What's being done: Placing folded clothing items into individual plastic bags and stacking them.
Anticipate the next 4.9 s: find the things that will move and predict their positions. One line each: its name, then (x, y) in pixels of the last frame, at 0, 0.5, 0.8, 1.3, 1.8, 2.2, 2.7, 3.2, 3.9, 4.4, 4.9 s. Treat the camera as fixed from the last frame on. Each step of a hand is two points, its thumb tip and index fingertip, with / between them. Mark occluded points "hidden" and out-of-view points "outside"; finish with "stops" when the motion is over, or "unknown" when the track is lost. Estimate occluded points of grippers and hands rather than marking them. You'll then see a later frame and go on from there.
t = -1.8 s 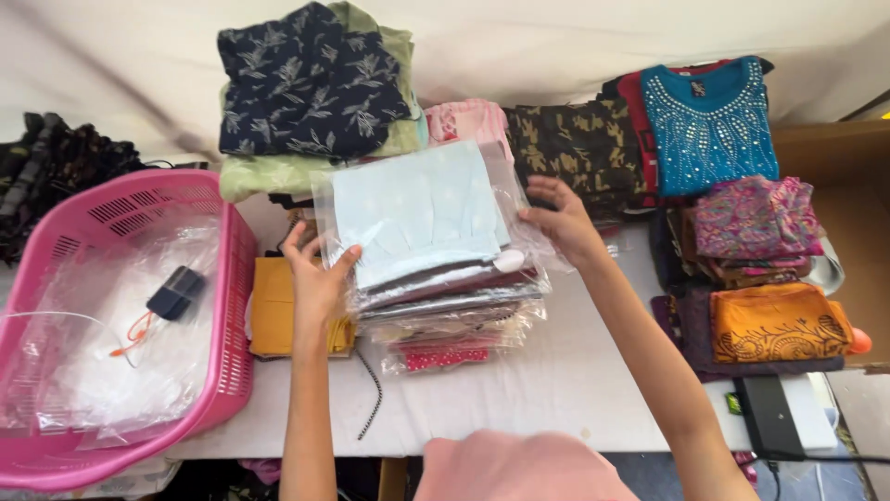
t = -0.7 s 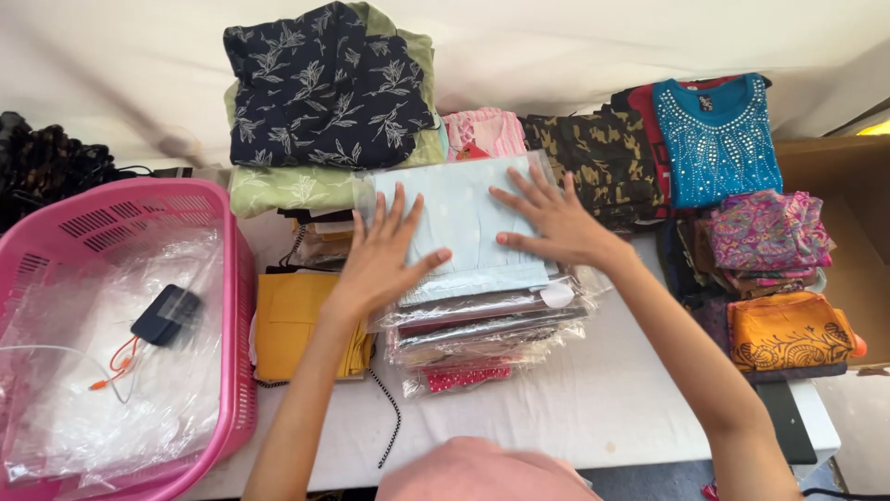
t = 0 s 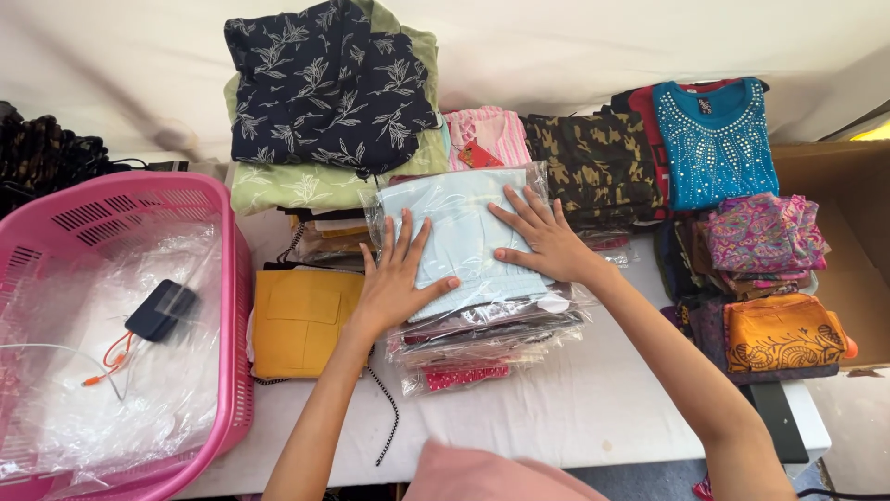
folded yellow garment with a pocket: (306, 324) (306, 324) (320, 320) (312, 300) (454, 450) (527, 467) (603, 375) (617, 382) (610, 387) stops
clear plastic bag: hidden hidden hidden hidden hidden hidden hidden hidden (148, 332) (149, 318) (126, 352)
left hand: (457, 287)/(426, 221) (293, 320)/(293, 305) (332, 369)/(332, 339) (295, 331)/(287, 324) (476, 475)/(483, 450) outside (590, 452)/(593, 445) (310, 407)/(310, 393) (233, 281)/(187, 266) (121, 281)/(110, 275) (176, 340)/(160, 316)
right hand: (497, 258)/(493, 206) (672, 232)/(615, 212) (647, 309)/(614, 305) (592, 361)/(576, 360) (487, 413)/(464, 408) (543, 471)/(542, 436) (623, 373)/(647, 331) (573, 376)/(588, 340) stops

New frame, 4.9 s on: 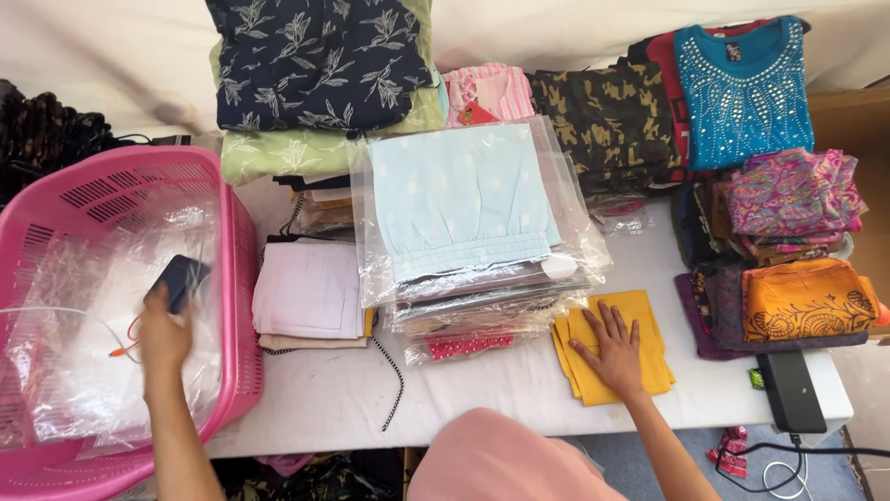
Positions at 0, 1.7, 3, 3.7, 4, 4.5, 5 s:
folded yellow garment with a pocket: (612, 348) (612, 348) (612, 348) (612, 348) (608, 350) (629, 366) (746, 339)
clear plastic bag: (139, 327) hidden (621, 401) (589, 308) (589, 300) (596, 303) (590, 282)
right hand: (571, 342)/(587, 308) (569, 346)/(585, 311) (670, 356)/(658, 344) (615, 401)/(609, 382) (643, 367)/(667, 348) (639, 365)/(647, 349) (751, 359)/(764, 340)

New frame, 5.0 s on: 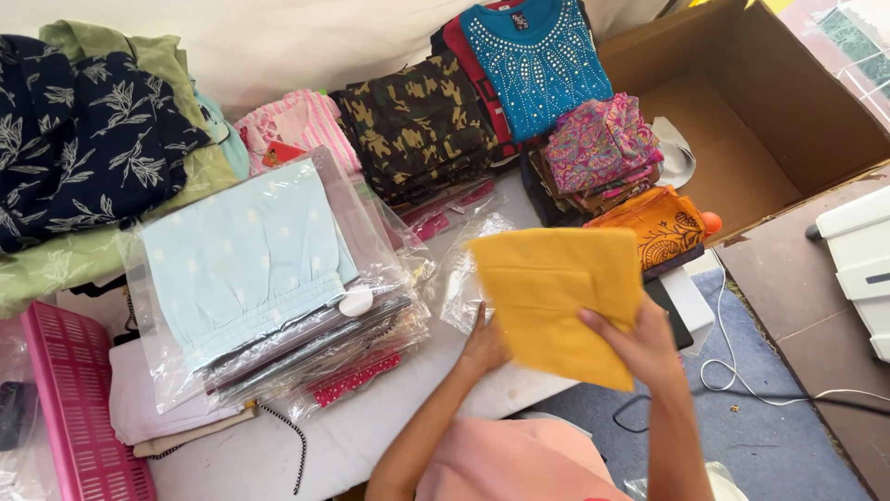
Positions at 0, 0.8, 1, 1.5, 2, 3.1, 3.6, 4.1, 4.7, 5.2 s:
folded yellow garment with a pocket: (560, 302) (534, 313) (525, 318) (538, 317) (557, 340) (490, 296) (476, 266) (471, 249) (471, 249) (477, 264)
clear plastic bag: (466, 271) (466, 279) (462, 277) (470, 273) (475, 273) (490, 269) (483, 268) (481, 274) stops
left hand: (514, 343)/(525, 314) (520, 335)/(533, 308) (494, 318)/(498, 299) (506, 323)/(506, 310) (491, 316)/(489, 314) (507, 344)/(513, 326) (503, 350)/(511, 328) (480, 354)/(473, 328) (453, 364)/(459, 346) (448, 348)/(435, 341)
right hand: (582, 313)/(593, 290) (516, 312)/(519, 299) (523, 311)/(523, 302) (531, 310)/(536, 298) (555, 342)/(552, 326) (481, 333)/(483, 308) (461, 297)/(467, 263) (498, 316)/(501, 280) (546, 311)/(533, 296) (551, 292)/(556, 290)

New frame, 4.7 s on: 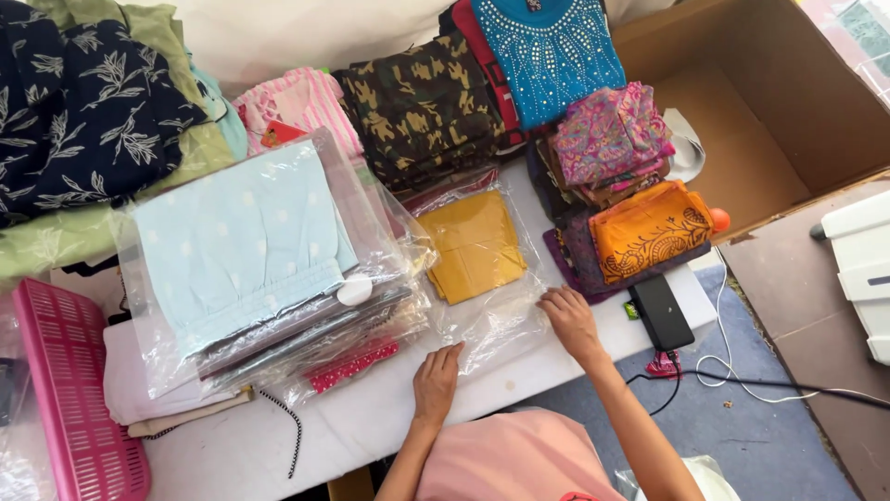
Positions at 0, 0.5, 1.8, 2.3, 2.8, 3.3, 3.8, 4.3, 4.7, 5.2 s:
folded yellow garment with a pocket: (471, 246) (480, 261) (533, 298) (523, 298) (508, 267) (493, 307) (522, 327) (281, 164) (251, 243) (271, 234)
clear plastic bag: (477, 273) (483, 275) (535, 315) (522, 301) (507, 271) (496, 310) (522, 329) (268, 171) (253, 248) (274, 238)
left hand: (453, 361)/(459, 343) (448, 343)/(435, 336) (475, 338)/(465, 317) (453, 341)/(446, 340) (451, 345)/(450, 348) (441, 356)/(430, 342) (498, 361)/(483, 340) (240, 300)/(125, 233) (140, 294)/(83, 255) (281, 276)/(227, 225)
right hand: (548, 310)/(536, 295) (555, 291)/(560, 288) (606, 288)/(603, 276) (615, 284)/(626, 284) (591, 269)/(607, 270) (569, 317)/(575, 307) (581, 340)/(584, 336) (449, 188)/(448, 143) (328, 198)/(319, 134) (308, 250)/(293, 192)

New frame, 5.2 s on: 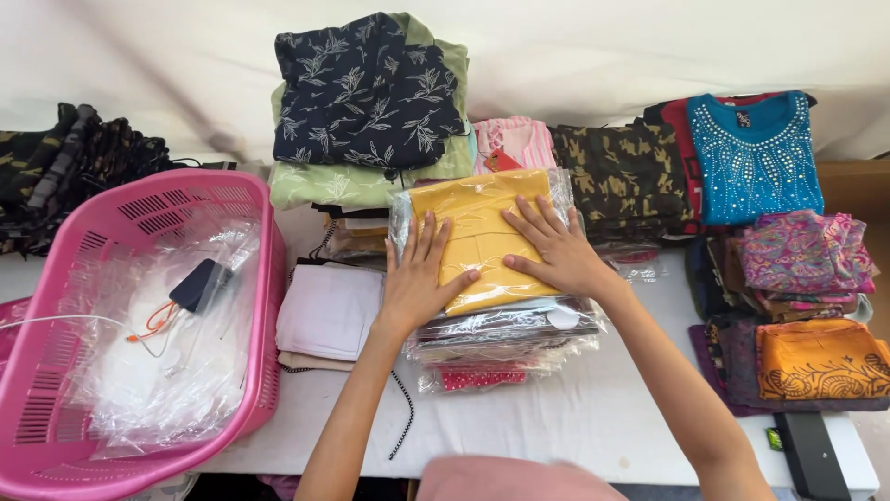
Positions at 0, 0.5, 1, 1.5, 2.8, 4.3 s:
clear plastic bag: hidden hidden (166, 346) (182, 298) (668, 308) (622, 334)
left hand: (477, 275)/(445, 218) (463, 275)/(441, 228) (220, 341)/(172, 346) (168, 278)/(161, 282) outside/(716, 454) (624, 385)/(623, 355)
right hand: (509, 261)/(507, 210) (525, 254)/(516, 212) (664, 293)/(634, 268) (669, 315)/(654, 302) (728, 399)/(711, 389) (634, 409)/(642, 380)

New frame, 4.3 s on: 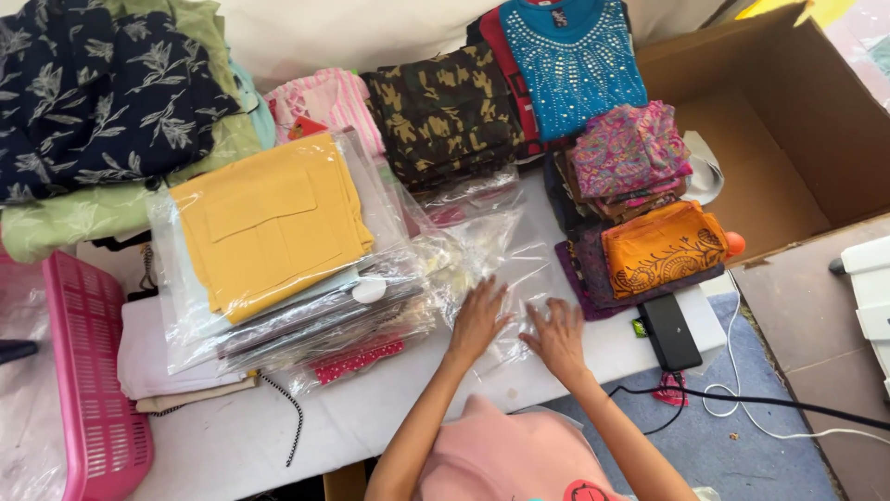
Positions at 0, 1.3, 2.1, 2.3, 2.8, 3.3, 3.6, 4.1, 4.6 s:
folded white garment: (170, 351) (167, 345) (407, 466) (505, 341) (491, 323) (499, 333) (501, 338) (515, 332) (549, 345)
left hand: (510, 316)/(504, 288) (193, 360)/(189, 357) (411, 474)/(416, 449) (490, 372)/(494, 343) (527, 376)/(526, 352) (478, 339)/(445, 310) (481, 335)/(447, 316) (514, 350)/(492, 318) (511, 345)/(505, 307)
right hand: (524, 335)/(526, 306) (512, 345)/(511, 300) (512, 348)/(511, 309) (513, 343)/(513, 320) (549, 313)/(531, 320) (523, 334)/(540, 315) (526, 331)/(538, 315) (523, 324)/(536, 313) (555, 340)/(568, 320)

